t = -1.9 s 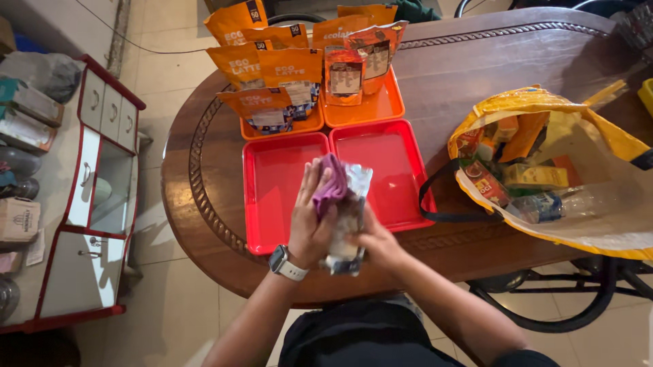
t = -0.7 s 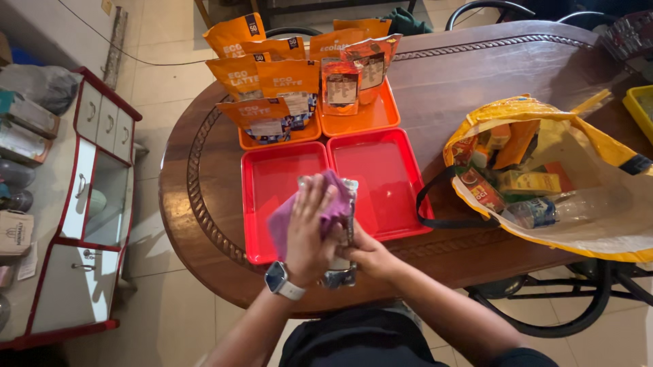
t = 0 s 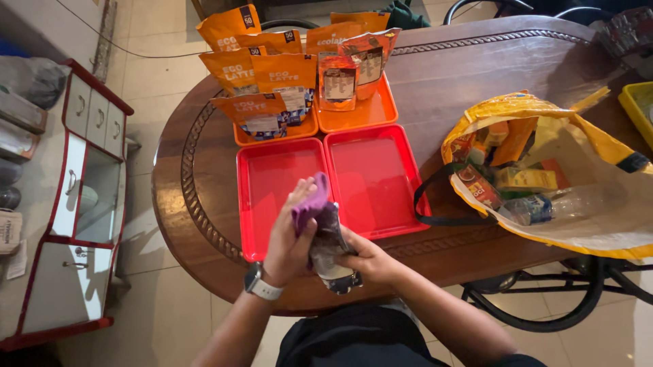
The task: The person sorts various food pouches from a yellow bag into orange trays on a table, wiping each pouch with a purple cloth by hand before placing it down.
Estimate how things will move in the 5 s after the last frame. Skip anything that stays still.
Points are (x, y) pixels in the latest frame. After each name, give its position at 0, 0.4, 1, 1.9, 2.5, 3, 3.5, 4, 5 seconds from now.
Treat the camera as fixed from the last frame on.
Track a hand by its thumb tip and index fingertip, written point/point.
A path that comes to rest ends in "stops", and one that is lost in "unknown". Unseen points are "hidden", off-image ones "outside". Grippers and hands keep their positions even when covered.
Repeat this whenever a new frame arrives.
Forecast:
purple cloth: (311, 203) (319, 213) (305, 208) (343, 223) (395, 221) (399, 214) (410, 216) (387, 217) (354, 217)
silver foil pouch with brown label: (332, 250) (336, 257) (327, 258) (353, 265) (393, 225) (420, 237) (419, 233) (417, 229) (388, 227)
left hand: (316, 220)/(312, 187) (319, 234)/(321, 200) (306, 222)/(308, 196) (354, 251)/(357, 218) (402, 245)/(394, 213) (407, 232)/(394, 206) (424, 233)/(409, 202) (403, 238)/(401, 216) (364, 234)/(361, 215)
right hand: (337, 262)/(323, 226) (337, 263)/(324, 226) (333, 269)/(322, 231) (345, 254)/(339, 235) (397, 247)/(396, 211) (419, 257)/(418, 211) (412, 256)/(402, 229) (434, 251)/(414, 218) (398, 227)/(387, 204)

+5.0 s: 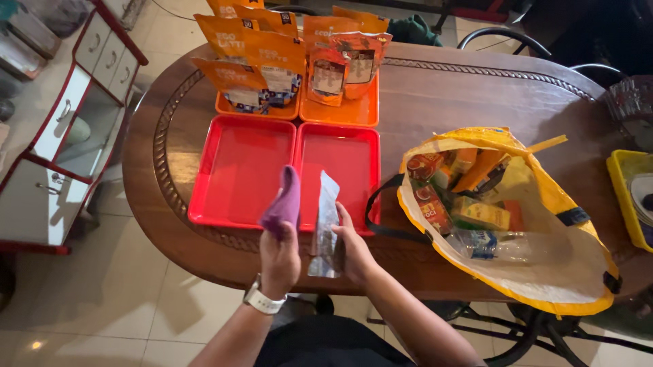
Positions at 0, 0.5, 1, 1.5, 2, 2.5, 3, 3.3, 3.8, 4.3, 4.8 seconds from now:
purple cloth: (283, 204) (252, 192) (245, 189) (242, 181) (252, 185) (257, 188) (259, 194) (255, 205) (241, 194) (215, 190) (252, 166)
silver foil pouch with brown label: (326, 225) (296, 207) (285, 205) (269, 223) (269, 220) (272, 214) (282, 200) (285, 189) (268, 207) (250, 221) (272, 207)
left hand: (285, 222)/(294, 205) (268, 206)/(271, 200) (254, 210)/(247, 172) (256, 194)/(261, 167) (256, 202)/(262, 176) (253, 201)/(255, 174) (252, 208)/(262, 179) (274, 235)/(284, 200) (261, 212)/(264, 177) (240, 197)/(235, 167) (254, 182)/(253, 153)
right hand: (333, 227)/(335, 203) (294, 236)/(309, 207) (276, 234)/(302, 199) (255, 249)/(284, 207) (259, 251)/(283, 204) (266, 249)/(287, 202) (271, 240)/(302, 191) (276, 240)/(291, 207) (259, 244)/(281, 204) (239, 251)/(259, 205) (265, 243)/(287, 196)

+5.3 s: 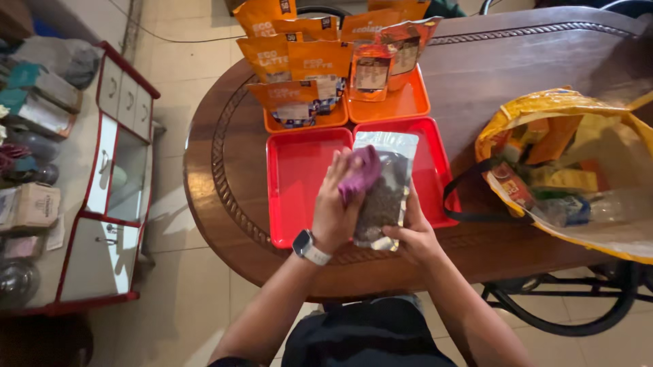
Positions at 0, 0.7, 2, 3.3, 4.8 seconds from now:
purple cloth: (359, 172) (357, 165) (329, 202) (333, 195) (347, 223)
silver foil pouch with brown label: (384, 191) (369, 208) (351, 209) (354, 211) (358, 195)
left hand: (365, 187)/(359, 155) (371, 181)/(369, 149) (340, 214)/(328, 179) (343, 217)/(341, 189) (353, 238)/(345, 204)
right hand: (385, 234)/(402, 176) (373, 240)/(378, 192) (354, 246)/(360, 200) (353, 251)/(354, 210) (361, 234)/(367, 197)

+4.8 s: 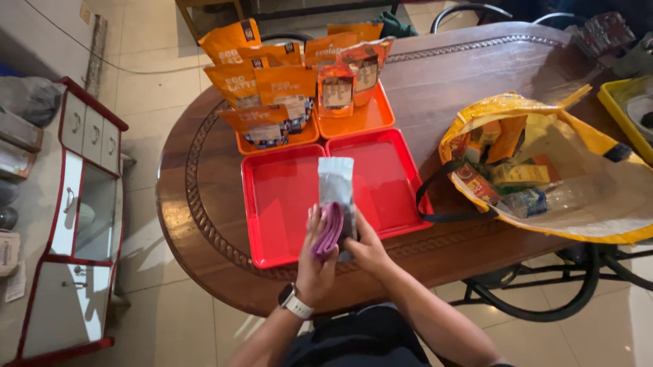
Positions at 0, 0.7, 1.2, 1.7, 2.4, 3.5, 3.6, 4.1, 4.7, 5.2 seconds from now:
purple cloth: (329, 230) (326, 231) (326, 227) (336, 229) (304, 236) (361, 217) (374, 222) (412, 227) (437, 196) (424, 191)
silver foil pouch with brown label: (338, 204) (334, 215) (331, 202) (344, 197) (345, 223) (363, 197) (376, 193) (402, 195) (434, 184) (406, 217)
left hand: (335, 244)/(324, 212) (328, 236)/(324, 212) (332, 238)/(316, 203) (341, 243)/(334, 213) (282, 224)/(300, 215) (381, 237)/(381, 198) (389, 249)/(391, 208) (430, 249)/(434, 213) (433, 210)/(440, 180) (433, 203)/(431, 170)
right hand: (344, 241)/(346, 205) (340, 255)/(341, 212) (339, 236)/(339, 199) (350, 227)/(351, 196) (342, 227)/(342, 214) (370, 249)/(376, 203) (381, 241)/(383, 197) (407, 241)/(405, 206) (445, 215)/(435, 173) (420, 235)/(407, 198)

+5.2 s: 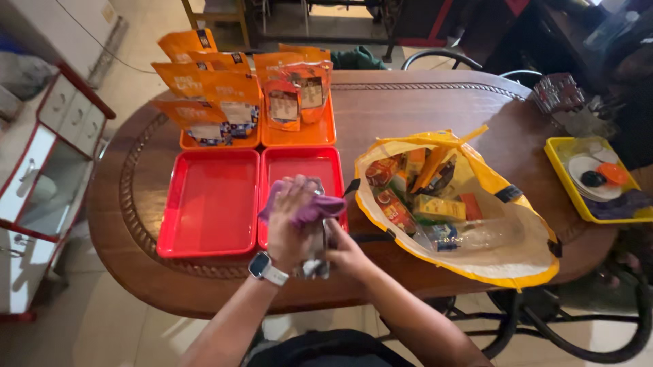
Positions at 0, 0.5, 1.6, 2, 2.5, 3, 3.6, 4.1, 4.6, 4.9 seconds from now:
purple cloth: (306, 205) (290, 194) (229, 183) (221, 181) (224, 186) (263, 223) (254, 227) (218, 208) (241, 217) (231, 203)
silver foil pouch with brown label: (314, 233) (305, 231) (262, 194) (248, 212) (260, 213) (313, 159) (299, 184) (305, 175) (287, 192) (272, 209)
left hand: (318, 220)/(312, 186) (292, 201)/(280, 178) (261, 193)/(245, 161) (242, 191)/(229, 158) (246, 198)/(233, 166) (252, 201)/(271, 200) (239, 199)/(264, 199) (215, 199)/(230, 199) (233, 215)/(251, 210) (239, 207)/(248, 198)
right hand: (324, 253)/(320, 216) (310, 256)/(315, 212) (264, 206)/(269, 178) (249, 226)/(255, 194) (257, 227)/(267, 196) (291, 183)/(299, 171) (274, 202)/(274, 192) (290, 193)/(304, 179) (297, 198)/(289, 195) (271, 225)/(268, 217)

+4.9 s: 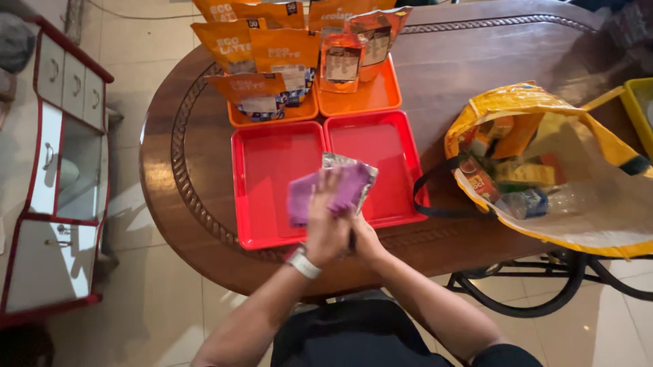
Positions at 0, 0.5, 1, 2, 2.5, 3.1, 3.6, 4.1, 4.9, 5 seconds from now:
purple cloth: (326, 194) (310, 179) (305, 182) (296, 171) stops
silver foil pouch with brown label: (350, 189) (386, 122) (390, 79) (373, 83) (374, 82) (375, 79) (373, 87) stops
left hand: (336, 197)/(340, 184) (298, 162)/(301, 158) (294, 158)/(281, 143) (366, 95)/(356, 81) (372, 93)/(362, 76) (365, 81)/(358, 71) (351, 26)/(349, 8) (359, 20)/(356, 19) (344, 58)/(336, 31) (342, 60)/(338, 31)
right hand: (355, 207)/(344, 196) (379, 130)/(382, 120) (395, 89)/(400, 71) (386, 83)/(382, 78) (386, 81)/(382, 74) (388, 79)/(391, 60) (385, 95)/(384, 70) (371, 93)/(384, 82) stops

